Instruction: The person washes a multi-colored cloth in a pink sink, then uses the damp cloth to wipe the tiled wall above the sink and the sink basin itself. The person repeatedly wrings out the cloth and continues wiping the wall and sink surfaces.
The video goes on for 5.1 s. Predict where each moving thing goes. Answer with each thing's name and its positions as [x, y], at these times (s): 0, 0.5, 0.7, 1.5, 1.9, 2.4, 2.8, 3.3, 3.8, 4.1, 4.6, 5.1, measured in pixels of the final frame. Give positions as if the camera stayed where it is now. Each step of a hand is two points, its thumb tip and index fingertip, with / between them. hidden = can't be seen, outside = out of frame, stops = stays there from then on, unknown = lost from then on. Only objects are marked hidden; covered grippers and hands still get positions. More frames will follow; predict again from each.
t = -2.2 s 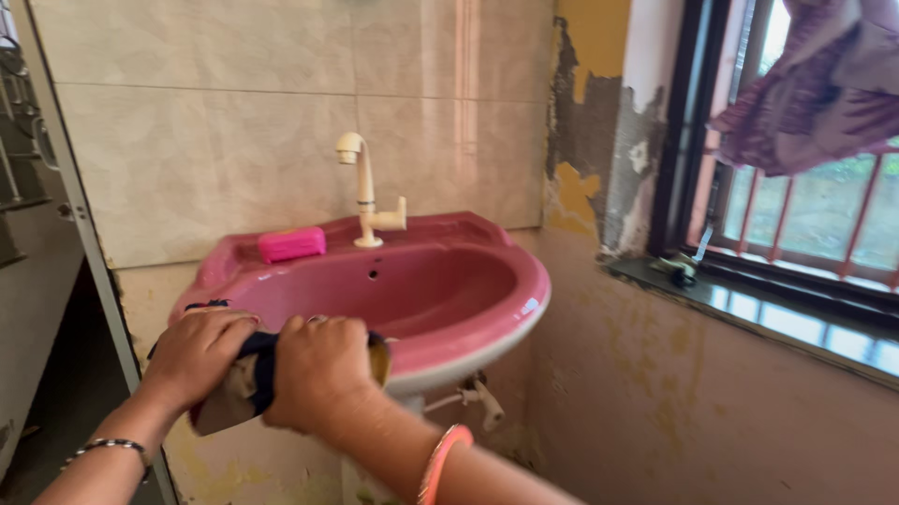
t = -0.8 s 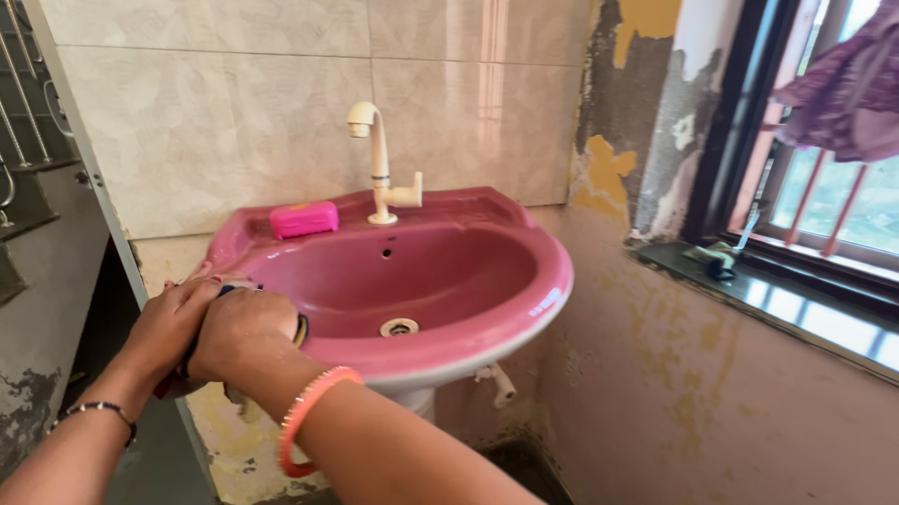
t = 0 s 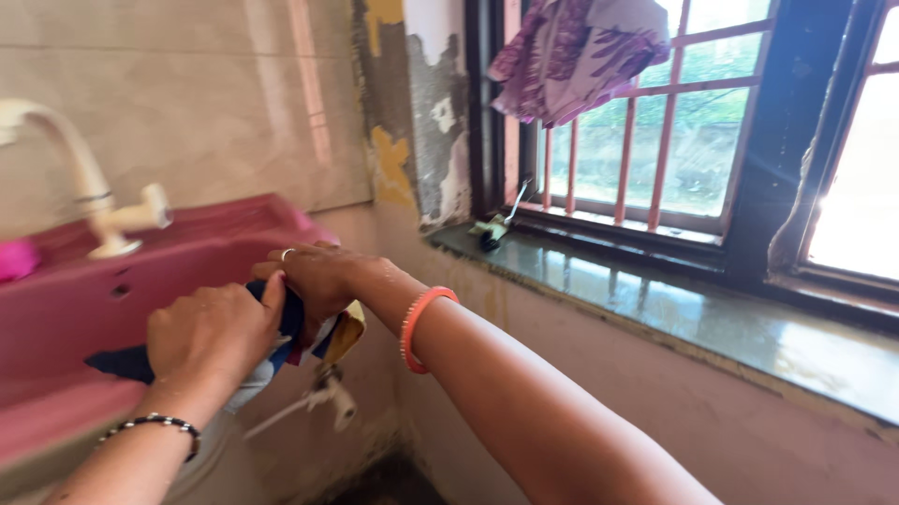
multi-colored striped cloth: [274, 337] [323, 308] [301, 320] outside [9, 385] [136, 361] outside [3, 396] [51, 386] [85, 367] [99, 377] [31, 424]
left hand: [278, 280]/[237, 325] [317, 264]/[294, 281] [310, 272]/[278, 285] outside [11, 336]/[24, 338] [78, 326]/[99, 322] [80, 288]/[82, 307] outside [32, 268]/[28, 279] [38, 297]/[37, 305] [47, 319]/[58, 323] [30, 307]/[36, 315]
right hand: [308, 354]/[262, 288] [343, 312]/[287, 253] [334, 317]/[290, 260] outside outside/[47, 382] [78, 362]/[105, 357] [7, 405]/outside outside [39, 386]/[4, 373] [129, 353]/[114, 349] [97, 372]/[129, 345] outside/[4, 404]

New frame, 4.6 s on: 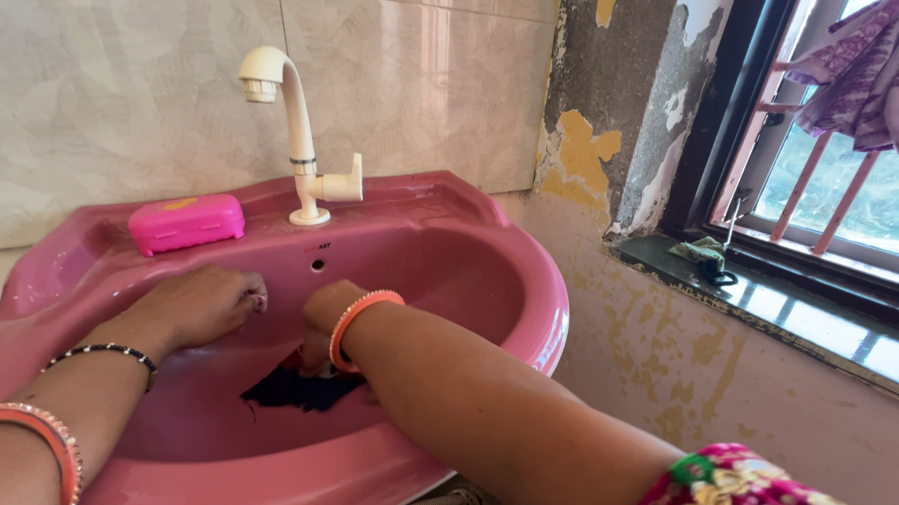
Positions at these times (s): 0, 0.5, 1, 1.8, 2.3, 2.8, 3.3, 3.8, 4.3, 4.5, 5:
multi-colored striped cloth: [306, 382] [208, 397] [265, 402] [289, 396] [99, 414] outside [487, 390] [488, 341] outside outside [38, 353]
left hand: [251, 303]/[255, 305] [237, 287]/[235, 293] [250, 295]/[240, 302] [262, 308]/[255, 302] [255, 276]/[265, 318] [320, 425]/[267, 423] [519, 413]/[491, 355] [527, 337]/[510, 286] outside/[445, 361] [200, 428]/[248, 368] outside/[3, 264]
right hand: [311, 379]/[326, 345] [176, 383]/[183, 369] [233, 404]/[262, 387] [309, 404]/[314, 390] [111, 424]/[123, 381] outside/[325, 455] [566, 396]/[519, 324] [551, 358]/[529, 289] outside/[463, 422] outside/[253, 469] outside

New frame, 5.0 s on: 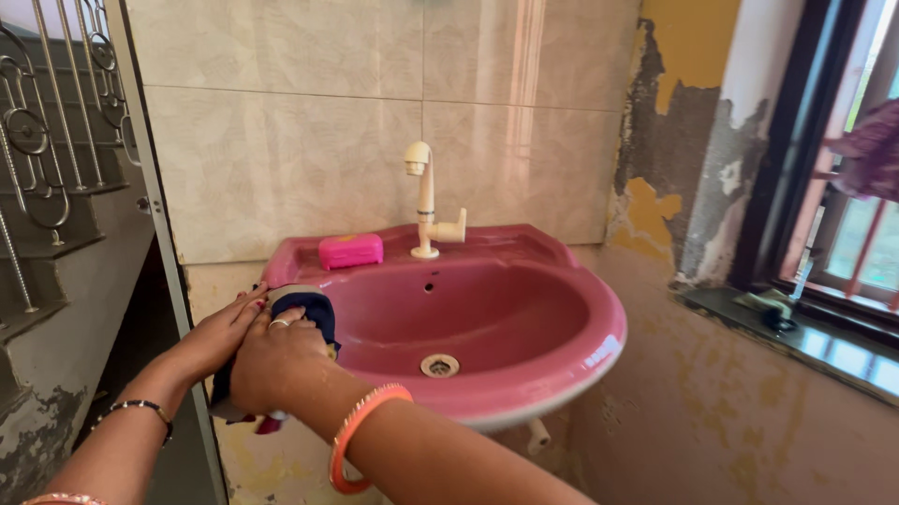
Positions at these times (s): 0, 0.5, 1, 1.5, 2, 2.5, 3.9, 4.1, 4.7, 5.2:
multi-colored striped cloth: [285, 337] [261, 291] [293, 284] [290, 252] [294, 291] [297, 307] [293, 297] [286, 285] [285, 343] [344, 329]
left hand: [256, 305]/[266, 288] [240, 262]/[254, 279] [277, 256]/[290, 275] [268, 235]/[281, 239] [276, 289]/[266, 264] [282, 315]/[274, 284] [290, 267]/[278, 259] [278, 273]/[302, 252] [264, 343]/[317, 320] [337, 304]/[341, 311]
right hand: [243, 394]/[273, 306] [249, 303]/[256, 257] [282, 301]/[292, 255] [284, 281]/[283, 233] [271, 324]/[280, 271] [295, 324]/[293, 287] [284, 331]/[301, 289] [273, 325]/[294, 283] [265, 401]/[284, 344] [385, 217]/[373, 209]

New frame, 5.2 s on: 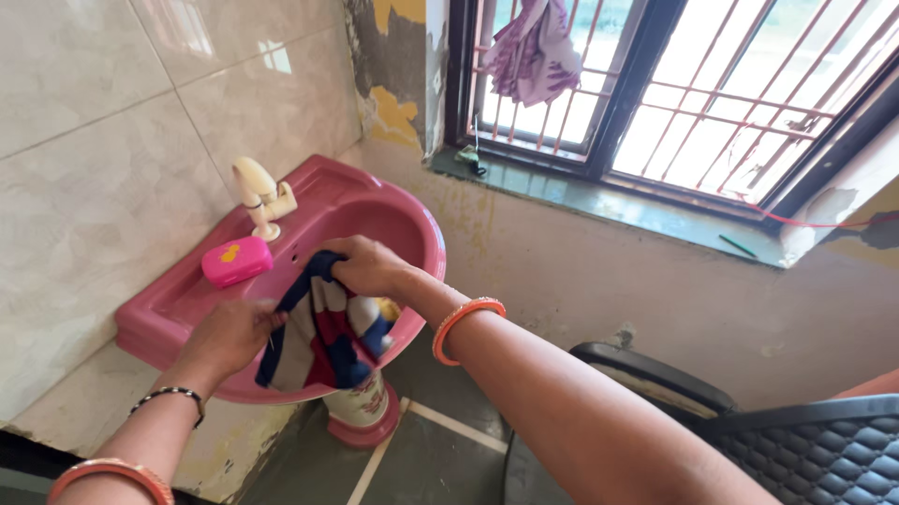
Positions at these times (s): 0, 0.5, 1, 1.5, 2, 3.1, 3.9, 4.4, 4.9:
multi-colored striped cloth: [323, 330] [322, 304] [361, 329] [379, 332] [391, 286] [352, 322] [315, 333] [360, 300] [387, 288]
left hand: [280, 317]/[275, 317] [256, 261]/[262, 259] [327, 319]/[328, 313] [391, 376]/[372, 339] [450, 278]/[416, 269] [340, 379]/[342, 319] [324, 400]/[318, 355] [415, 323]/[395, 309] [448, 296]/[417, 281]
right hand: [335, 272]/[305, 262] [371, 264]/[360, 248] [428, 301]/[419, 309] [400, 362]/[383, 325] [429, 270]/[411, 256] [357, 371]/[353, 322] [336, 394]/[337, 346] [427, 313]/[398, 281] [441, 298]/[414, 267]

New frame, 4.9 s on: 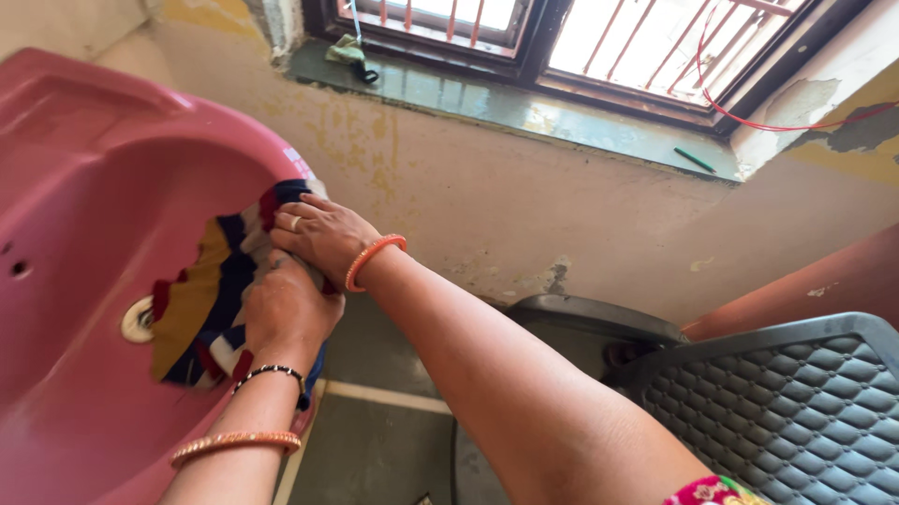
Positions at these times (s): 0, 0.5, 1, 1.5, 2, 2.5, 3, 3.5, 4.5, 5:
multi-colored striped cloth: [232, 288] [151, 374] outside outside outside [53, 467] [255, 368] [290, 270] [203, 170] [243, 171]
left hand: [339, 284]/[285, 268] [211, 462]/[151, 397] outside outside outside [116, 447]/[96, 391] [189, 315]/[226, 332] [235, 274]/[252, 282] [166, 138]/[152, 92] [255, 177]/[256, 145]
right hand: [330, 285]/[277, 244] [201, 456]/[184, 377] outside outside outside outside/[78, 459] [173, 418]/[303, 333] [291, 281]/[342, 215] [187, 152]/[157, 88] [267, 158]/[264, 105]

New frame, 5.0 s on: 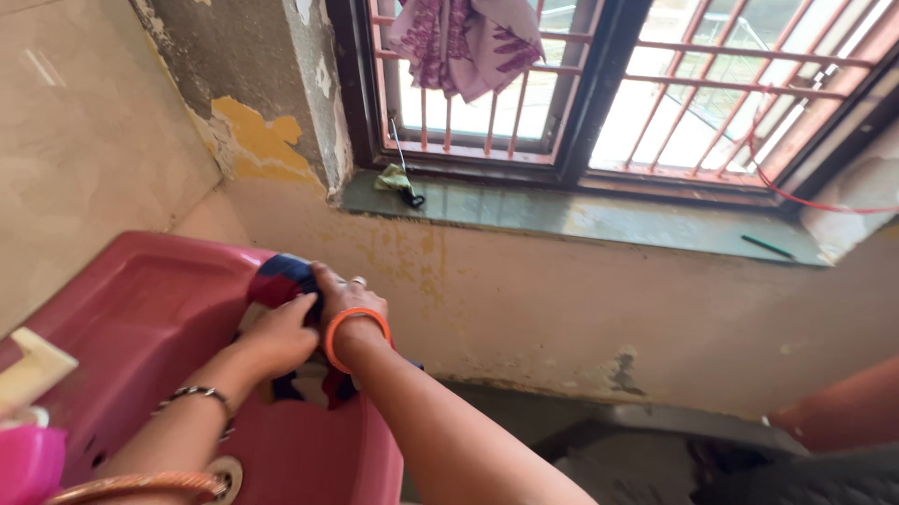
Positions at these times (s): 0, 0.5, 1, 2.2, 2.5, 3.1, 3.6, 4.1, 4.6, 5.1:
multi-colored striped cloth: [298, 325] [335, 440] outside [277, 337] [243, 324] [160, 363] [125, 411] [70, 363] hidden hidden
left hand: [309, 330]/[308, 294] [321, 465]/[342, 445] outside [232, 304]/[230, 281] [205, 294]/[193, 276] [144, 311]/[150, 313] [92, 323]/[95, 315] outside/[21, 294] unknown
right hand: [319, 312]/[315, 262] [329, 467]/[417, 390] outside [259, 305]/[261, 238] [211, 297]/[227, 224] [81, 358]/[99, 334] [79, 365]/[93, 340] outside unknown

